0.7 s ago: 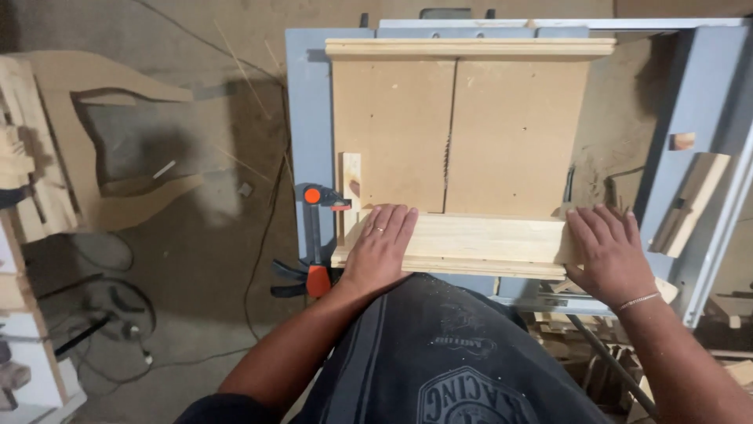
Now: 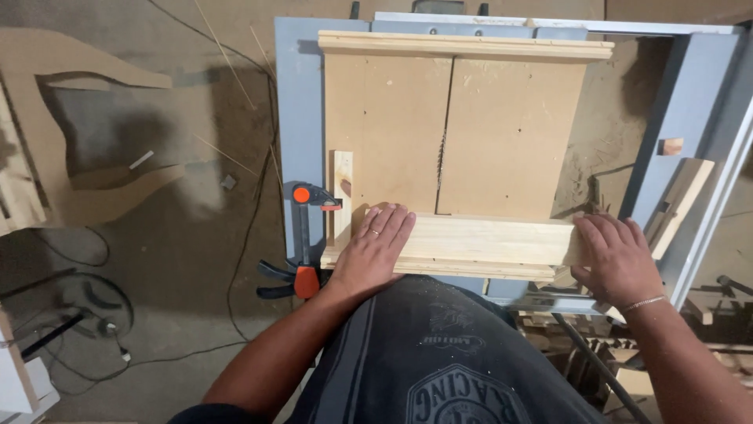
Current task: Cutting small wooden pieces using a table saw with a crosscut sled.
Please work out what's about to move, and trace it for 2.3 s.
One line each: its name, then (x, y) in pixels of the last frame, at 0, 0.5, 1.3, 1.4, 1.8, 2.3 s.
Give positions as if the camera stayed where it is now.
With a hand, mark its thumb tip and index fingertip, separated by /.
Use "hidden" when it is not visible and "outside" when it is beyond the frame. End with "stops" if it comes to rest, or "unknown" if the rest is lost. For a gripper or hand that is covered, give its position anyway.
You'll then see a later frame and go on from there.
short wooden block: (679, 207) (677, 206) (365, 164) (348, 183) (352, 177) (350, 165)
left hand: (401, 275)/(412, 216) (401, 268)/(420, 218) (426, 265)/(444, 228) (428, 263)/(442, 233) (427, 257)/(441, 233) (424, 253)/(446, 227)
right hand: (572, 272)/(576, 218) (651, 209)/(687, 195) (373, 159)/(391, 138) (355, 172)/(364, 149) (357, 171)/(367, 131) (355, 157)/(368, 95)

